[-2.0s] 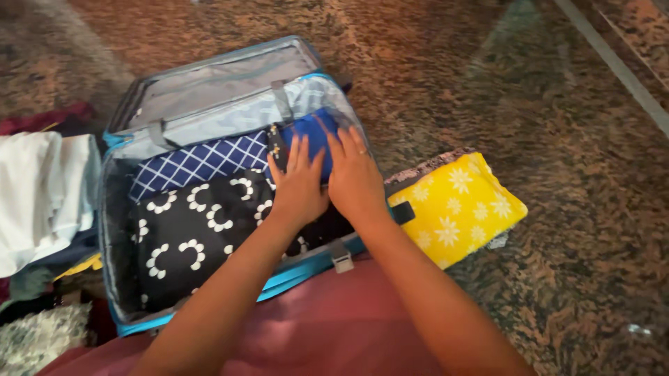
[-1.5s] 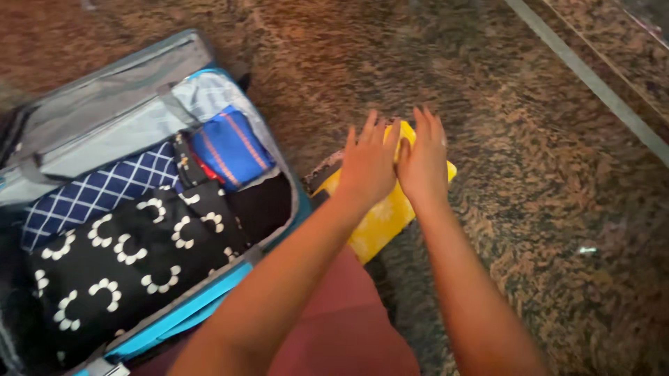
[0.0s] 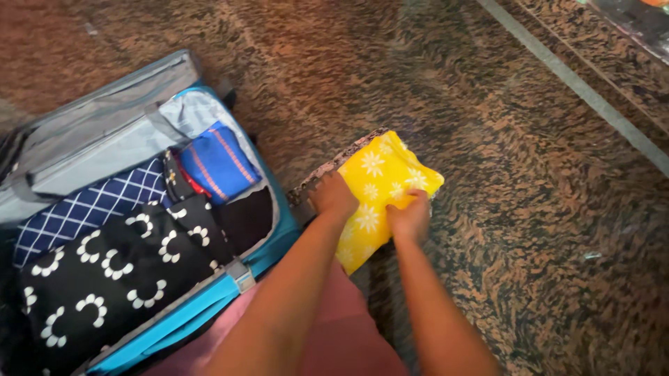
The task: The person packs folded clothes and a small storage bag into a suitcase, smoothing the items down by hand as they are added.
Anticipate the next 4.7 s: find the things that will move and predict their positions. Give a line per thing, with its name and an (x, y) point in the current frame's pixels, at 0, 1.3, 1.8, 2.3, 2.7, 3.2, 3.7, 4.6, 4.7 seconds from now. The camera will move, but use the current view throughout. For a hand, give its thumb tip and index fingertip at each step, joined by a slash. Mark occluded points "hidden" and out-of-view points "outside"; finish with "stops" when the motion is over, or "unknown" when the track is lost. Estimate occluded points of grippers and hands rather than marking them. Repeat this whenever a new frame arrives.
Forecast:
yellow floral folded cloth: (376, 196) (310, 143) (214, 201) (221, 199) (217, 200) (220, 201) (220, 200) (234, 196) (227, 194)
left hand: (349, 196)/(333, 177) (266, 120)/(304, 103) (192, 200)/(201, 181) (193, 189)/(200, 185) (179, 167)/(173, 173) (176, 179)/(154, 156) (202, 165)/(195, 143) (199, 163)/(180, 144) (198, 147)/(198, 122)
right hand: (389, 207)/(410, 195) (331, 98)/(311, 92) (232, 162)/(231, 144) (268, 191)/(257, 158) (256, 175)/(257, 165) (236, 145)/(218, 135) (219, 154)/(207, 140) (237, 143)/(241, 142) (241, 181)/(241, 177)

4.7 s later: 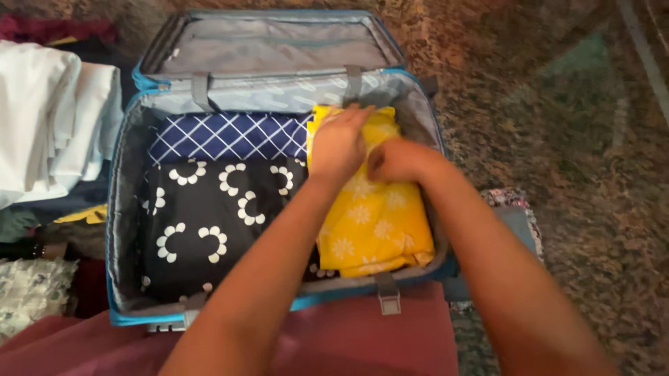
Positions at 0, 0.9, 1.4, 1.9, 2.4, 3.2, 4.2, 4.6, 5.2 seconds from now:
left hand: (360, 131)/(371, 106) (396, 183)/(398, 148) (386, 210)/(413, 173) (330, 275)/(388, 223) (368, 231)/(389, 176) (357, 142)/(334, 114) (356, 144)/(335, 117) (363, 146)/(356, 113) (373, 157)/(363, 125)
right hand: (373, 181)/(371, 176) (343, 279)/(326, 283) (414, 250)/(402, 239) (396, 235)/(397, 233) (398, 203)/(398, 194) (361, 140)/(383, 114) (359, 137)/(382, 115) (371, 150)/(374, 144) (385, 256)/(388, 257)

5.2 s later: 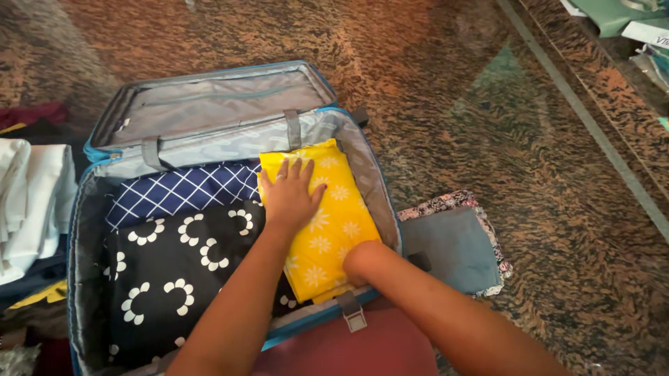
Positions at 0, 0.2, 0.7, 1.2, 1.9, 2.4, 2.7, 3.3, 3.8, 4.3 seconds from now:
left hand: (323, 187)/(309, 160) (321, 186)/(305, 157) (331, 284)/(339, 209) (312, 303)/(329, 229) (323, 298)/(328, 228) (319, 300)/(330, 232) (315, 302)/(330, 233) (271, 212)/(248, 181) (228, 214)/(196, 194) (221, 214)/(178, 196)
right hand: (354, 276)/(358, 277) (356, 274)/(360, 276) (352, 229)/(351, 217) (362, 268)/(348, 213) (343, 229)/(339, 202) (346, 241)/(348, 197) (347, 244)/(349, 197) (306, 205)/(305, 175) (285, 198)/(296, 166) (284, 194)/(298, 167)

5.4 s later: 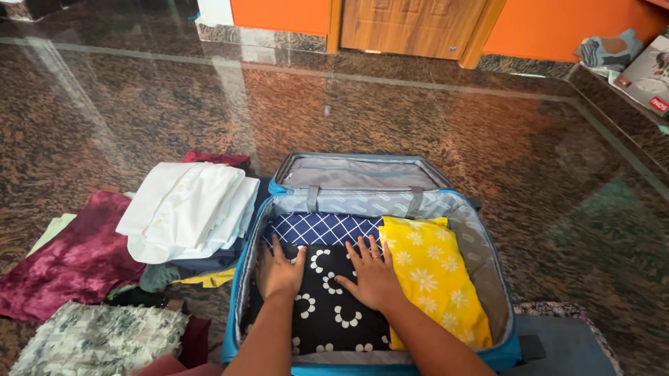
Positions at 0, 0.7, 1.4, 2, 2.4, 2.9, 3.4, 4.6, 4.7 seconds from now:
left hand: (304, 248)/(271, 234) (346, 255)/(325, 223) (308, 231)/(283, 217) (302, 230)/(281, 217) (299, 223)/(282, 215) (343, 240)/(333, 214) (347, 251)/(332, 219) (327, 233)/(313, 214) (325, 234)/(312, 215)
right hand: (336, 279)/(350, 242) (338, 278)/(349, 242) (337, 278)/(349, 241) (338, 276)/(350, 240) (338, 276)/(350, 240) (344, 257)/(352, 231) (346, 244)/(360, 220) (341, 232)/(341, 210) (331, 230)/(330, 212)

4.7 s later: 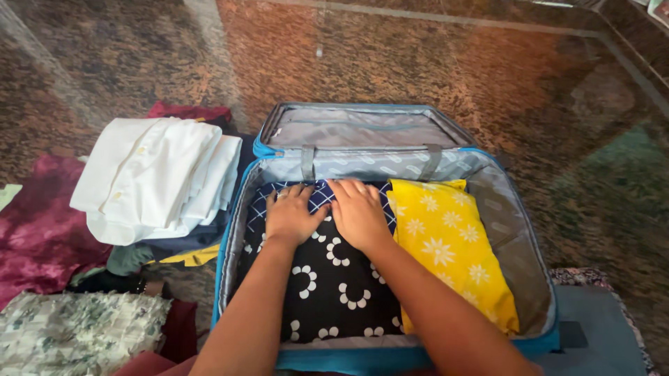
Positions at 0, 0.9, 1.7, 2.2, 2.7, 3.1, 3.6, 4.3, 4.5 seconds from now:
left hand: (325, 208)/(309, 186) (314, 199)/(300, 181) (315, 194)/(301, 178) (314, 198)/(298, 180) (316, 200)/(296, 178) (333, 197)/(306, 173) (329, 209)/(302, 182) (347, 222)/(332, 178) (315, 296)/(318, 218)
right hand: (333, 204)/(331, 183) (326, 200)/(332, 186) (326, 200)/(335, 186) (328, 193)/(343, 181) (334, 199)/(355, 184) (336, 199)/(355, 193) (335, 204)/(353, 181) (308, 276)/(337, 222) (313, 279)/(334, 217)

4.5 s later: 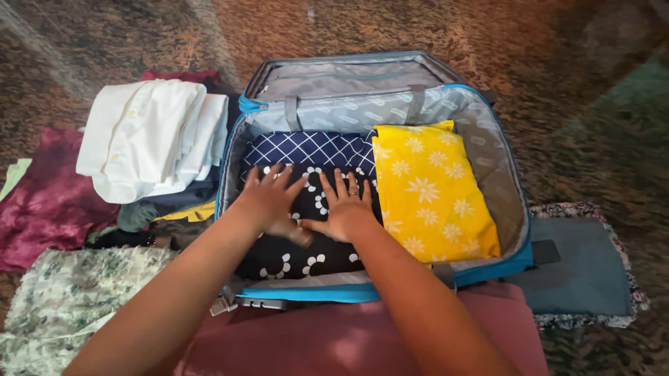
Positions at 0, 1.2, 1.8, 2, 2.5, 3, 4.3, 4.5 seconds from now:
left hand: (306, 241)/(306, 173) (298, 272)/(295, 186) (326, 263)/(333, 187) (326, 270)/(333, 188) (325, 270)/(331, 188) (377, 183)/(392, 147) (559, 215)/(547, 171) (559, 214)/(547, 171)
right hand: (306, 228)/(322, 172) (361, 250)/(328, 194) (360, 249)/(337, 198) (369, 263)/(340, 199) (411, 246)/(398, 208) (414, 222)/(414, 188) (560, 268)/(557, 289) (593, 289)/(602, 300)

